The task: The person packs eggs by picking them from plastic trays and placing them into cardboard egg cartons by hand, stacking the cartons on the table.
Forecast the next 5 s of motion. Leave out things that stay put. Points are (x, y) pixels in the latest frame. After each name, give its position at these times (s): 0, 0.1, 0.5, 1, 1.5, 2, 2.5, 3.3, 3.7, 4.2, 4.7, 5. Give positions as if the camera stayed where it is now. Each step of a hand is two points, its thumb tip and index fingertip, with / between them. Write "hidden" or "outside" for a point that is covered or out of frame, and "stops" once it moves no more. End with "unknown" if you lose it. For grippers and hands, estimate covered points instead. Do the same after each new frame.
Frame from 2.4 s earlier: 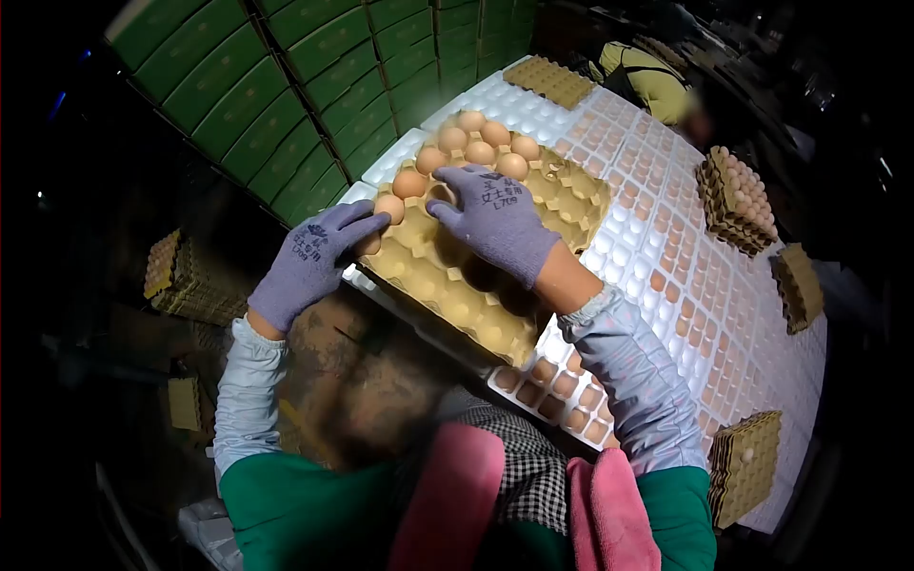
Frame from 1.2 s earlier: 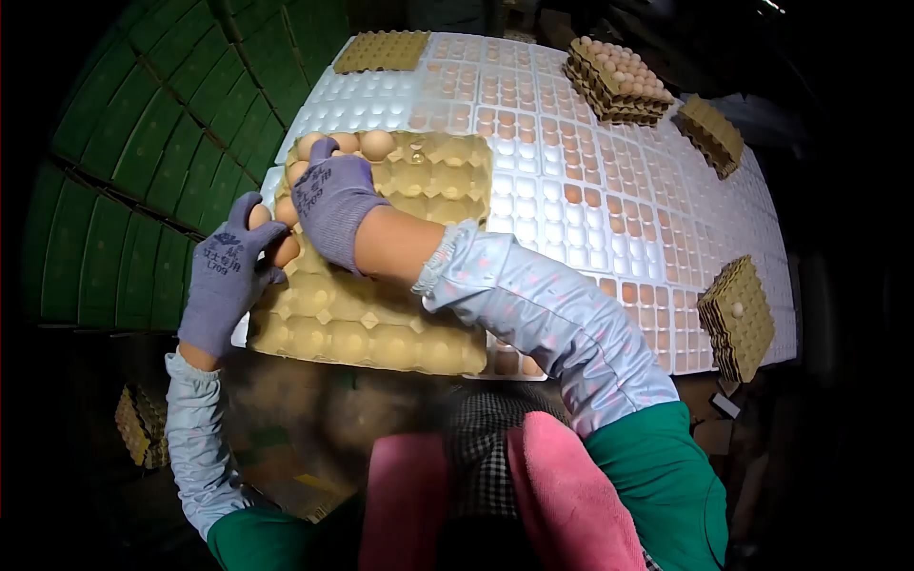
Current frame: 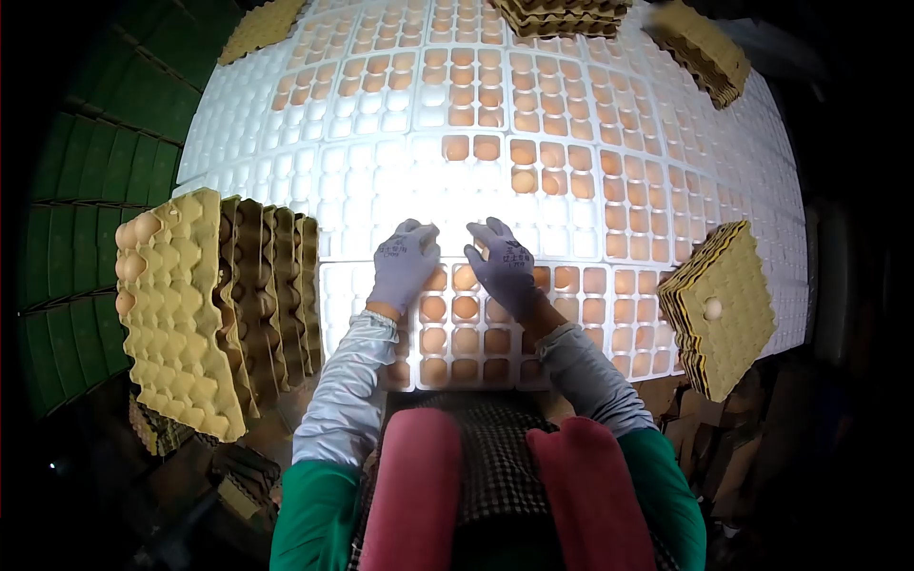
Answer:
yellow pulp egg tray: (174, 307) (174, 307) (174, 307) (174, 307) (174, 307) (174, 307) (174, 307) (174, 307) (174, 307) (175, 309) (656, 135) (650, 158)
left hand: (438, 248)/(434, 228) (456, 230)/(451, 211) (379, 379)/(375, 346) (113, 306)/(109, 291) (125, 288)/(116, 259) (124, 239)/(124, 212) (147, 205)/(148, 152) (533, 205)/(529, 183) (312, 362)/(285, 293) (112, 391)/(112, 366) (187, 415)/(172, 395) (213, 408)/(190, 383)
right hand: (472, 250)/(475, 225) (491, 227)/(495, 208) (511, 228)/(508, 208) (138, 251)/(138, 224) (113, 241)/(121, 217) (133, 284)/(135, 253) (565, 253)/(588, 242) (563, 193)/(568, 175) (524, 211)/(530, 188) (216, 426)/(231, 333) (666, 208)/(680, 207) (291, 346)/(272, 312)

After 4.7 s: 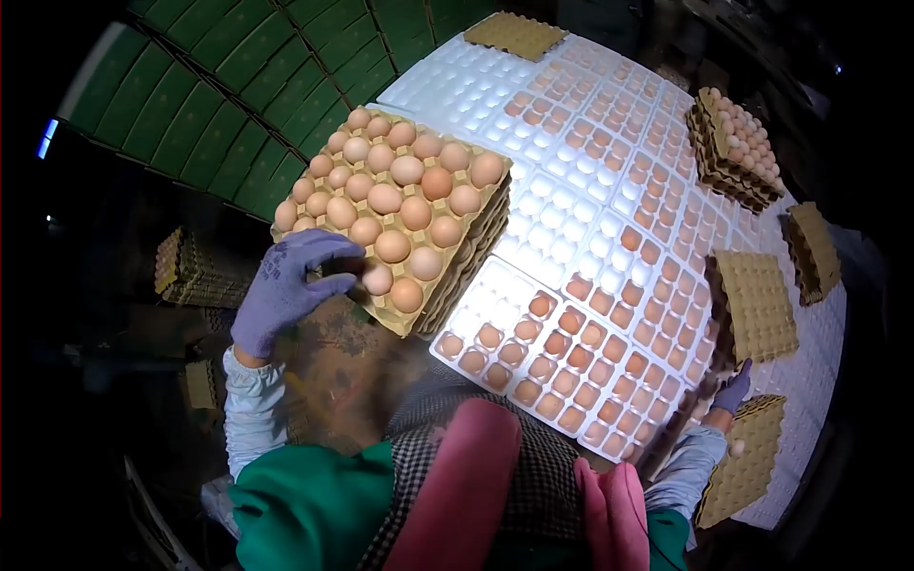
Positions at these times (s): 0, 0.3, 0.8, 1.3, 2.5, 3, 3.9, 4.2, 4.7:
yellow pulp egg tray: (756, 304) (745, 321) stops
brown egg: (487, 170) (487, 170) (487, 170) (487, 170) (487, 170) (487, 170) (484, 165) (494, 128) hidden
brown egg: (456, 156) (456, 156) (456, 156) (456, 156) (456, 156) (456, 156) (456, 156) (454, 155) (492, 137)
pale egg: (424, 263) (424, 263) (491, 244) (445, 252) hidden hidden hidden hidden hidden
left hand: (353, 279)/(354, 250) (362, 294)/(367, 256) (378, 260)/(392, 240) (385, 208)/(409, 181) (480, 325)/(488, 305) (513, 296)/(517, 275) (302, 202)/(306, 185) (351, 239)/(365, 219) (372, 206)/(386, 182)
right hand: (738, 360)/(746, 364) (521, 294)/(527, 261) (460, 230)/(472, 213) (395, 291)/(425, 264) (524, 282)/(528, 263) (544, 273)/(542, 259) (474, 166)/(490, 147) (452, 156)/(474, 141) (499, 141)/(506, 140)

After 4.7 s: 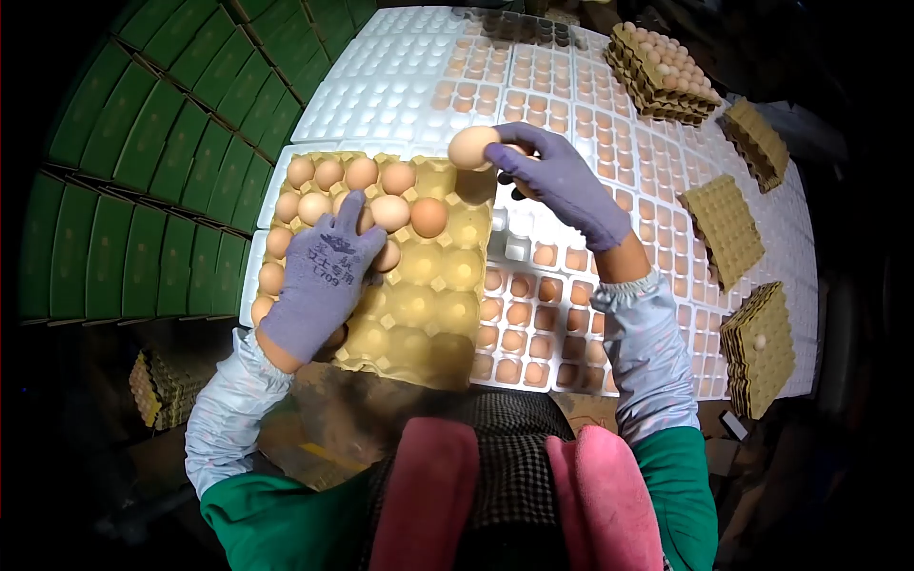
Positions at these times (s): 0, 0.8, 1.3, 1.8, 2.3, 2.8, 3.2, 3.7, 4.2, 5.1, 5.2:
pale egg: (390, 213) (390, 213) (390, 213) (390, 213) (390, 213) (324, 195) hidden hidden hidden hidden hidden
brown egg: (474, 147) (613, 257) hidden hidden hidden hidden hidden hidden hidden hidden hidden
brown egg: (361, 173) (361, 173) (361, 173) (361, 173) (361, 173) (361, 173) (361, 173) (356, 170) (641, 223) hidden hidden
left hand: (366, 269)/(372, 237) (571, 279)/(560, 267) (528, 255)/(513, 238) (563, 226)/(559, 211) (606, 314)/(612, 291) (324, 208)/(320, 172) (324, 185)/(339, 159) (269, 161)/(277, 139) (327, 112)/(336, 89) (556, 171)/(546, 163) (562, 178)/(555, 162)
right hand: (498, 153)/(492, 147) (628, 256)/(613, 257) (585, 236)/(587, 213) (599, 214)/(595, 197) (595, 208)/(594, 192) (428, 204)/(424, 179) (385, 170)/(390, 151) (352, 184)/(370, 161) (650, 218)/(638, 220) (575, 186)/(569, 171) (578, 187)/(570, 172)

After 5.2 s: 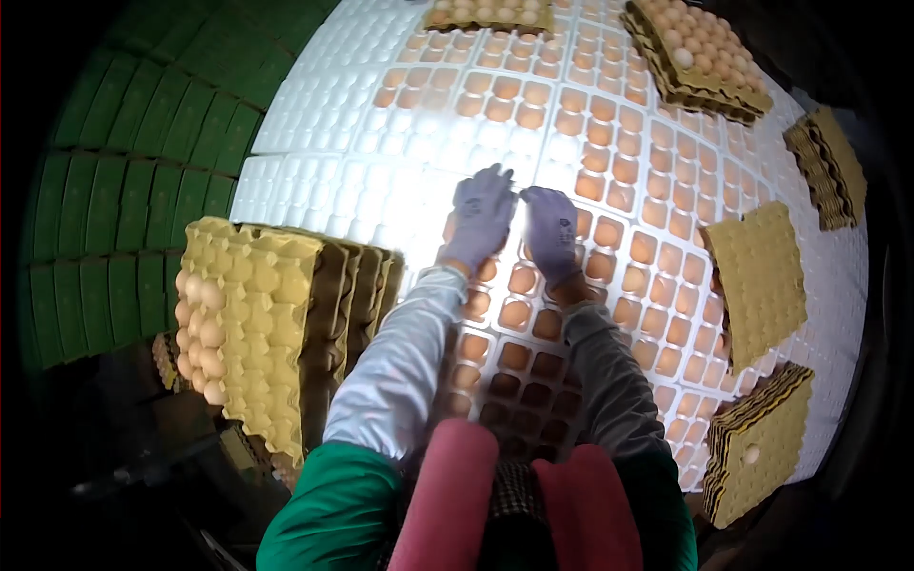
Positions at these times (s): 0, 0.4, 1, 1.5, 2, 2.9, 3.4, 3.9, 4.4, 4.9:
yellow pulp egg tray: (250, 328) (250, 328) (250, 328) (250, 328) (250, 328) (250, 328) (250, 328) (250, 328) (278, 303) (280, 305)
stack of filled egg trays: (353, 314) (353, 314) (353, 314) (353, 314) (353, 314) (353, 314) (353, 314) (353, 314) (381, 305) (386, 302)
large tan egg: hidden (213, 362) (213, 362) (213, 362) (213, 362) (213, 362) (213, 362) (213, 362) (229, 347) (226, 349)
brown egg: hidden (201, 380) (201, 380) (201, 380) (201, 380) hidden hidden hidden (215, 367) (214, 367)
brown egg: hidden (199, 352) (199, 352) (199, 352) (199, 352) hidden hidden hidden (214, 336) (214, 334)
brown egg: hidden (200, 322) (200, 322) (200, 322) (200, 322) hidden hidden hidden (218, 301) (217, 297)
left hand: (509, 203)/(506, 177) (450, 197)/(454, 159) (156, 325)/(160, 305) (180, 298)/(185, 270) (180, 348)/(176, 325) (514, 178)/(518, 161) (482, 109)/(479, 94) (242, 18)/outside (244, 319)/(265, 318) (265, 312)/(285, 310)
right hand: (535, 216)/(524, 194) (534, 201)/(537, 189) (179, 293)/(186, 271) (160, 306)/(168, 269) (206, 348)/(207, 320) (551, 167)/(559, 149) (514, 142)/(508, 122) (499, 201)/(503, 177) (369, 341)/(377, 308) (362, 323)/(365, 292)

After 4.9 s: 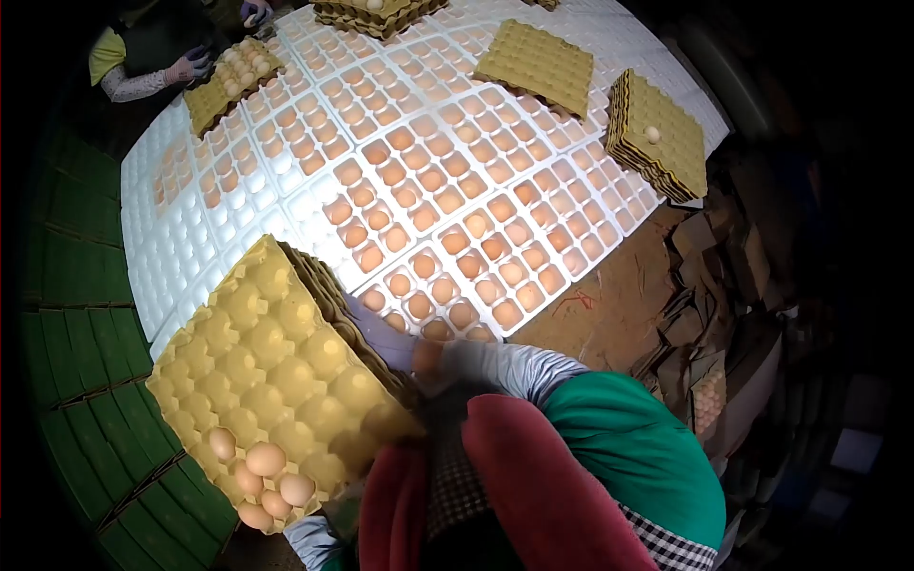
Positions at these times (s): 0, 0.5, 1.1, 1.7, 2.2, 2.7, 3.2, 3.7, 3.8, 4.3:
yellow pulp egg tray: (271, 385) (346, 336) (513, 194) (548, 183) stops
stack of filled egg trays: (340, 314) hidden hidden (519, 200) stops
large tan egg: (264, 458) (346, 447) (543, 224) (711, 168) (694, 232) hidden hidden hidden hidden hidden
pale egg: (297, 488) (399, 484) (561, 262) (627, 242) (614, 237) hidden hidden hidden hidden hidden
brown egg: (276, 502) (357, 518) (524, 291) (593, 266) (536, 276) hidden hidden hidden hidden hidden
brown egg: (254, 515) (319, 546) (488, 324) (487, 330) (507, 327) hidden hidden hidden hidden hidden
brown egg: (249, 477) (304, 489) (492, 262) (564, 237) (564, 237) (459, 280) hidden hidden hidden hidden
brown egg: (221, 443) (254, 441) (465, 223) (547, 197) (547, 197) (532, 201) (408, 425) hidden hidden hidden
left hand: (268, 421)/(281, 408) (323, 352)/(336, 338) (405, 275)/(415, 264) (532, 319)/(501, 305) (552, 288)/(503, 260) (483, 303)/(432, 267) (392, 404)/(375, 394) (362, 385)/(351, 369) (364, 384)/(350, 368) (377, 371)/(361, 352)
right hand: (337, 313)/(318, 299) (428, 244)/(399, 237) (580, 140)/(567, 132) (637, 146)/(610, 149) (625, 246)/(599, 218) (540, 212)/(524, 176) (433, 435)/(401, 406) (350, 367)/(331, 348) (317, 347)/(300, 321) (514, 304)/(536, 217)

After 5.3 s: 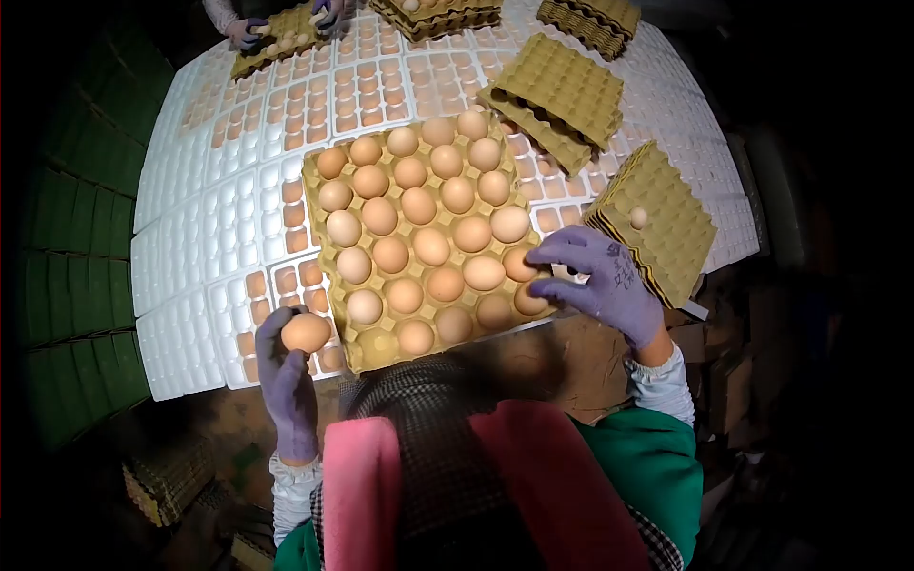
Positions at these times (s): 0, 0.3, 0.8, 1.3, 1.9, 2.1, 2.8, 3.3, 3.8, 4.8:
brown egg: (531, 298) (569, 285) (584, 293) hidden hidden hidden hidden hidden hidden hidden
pale egg: (364, 305) (364, 305) (363, 308) (272, 334) hidden hidden hidden hidden hidden hidden
pale egg: (353, 264) (353, 264) (353, 264) (353, 264) (353, 264) (353, 264) (353, 264) (321, 251) (326, 274) hidden
left hand: (301, 352)/(294, 322) (430, 361)/(423, 327) (374, 338)/(358, 288) (262, 339)/(267, 323) (244, 332)/(249, 312) (220, 275)/(220, 263) (251, 259)/(255, 236) (307, 248)/(309, 225) (350, 256)/(353, 213) (311, 231)/(327, 204)
right hand: (540, 287)/(537, 253) (554, 305)/(561, 277) (556, 290)/(558, 252) (504, 298)/(520, 256) (266, 265)/(267, 242) (258, 240)/(256, 219) (344, 304)/(329, 270) (525, 292)/(526, 264) (521, 306)/(530, 261) (280, 353)/(289, 304)

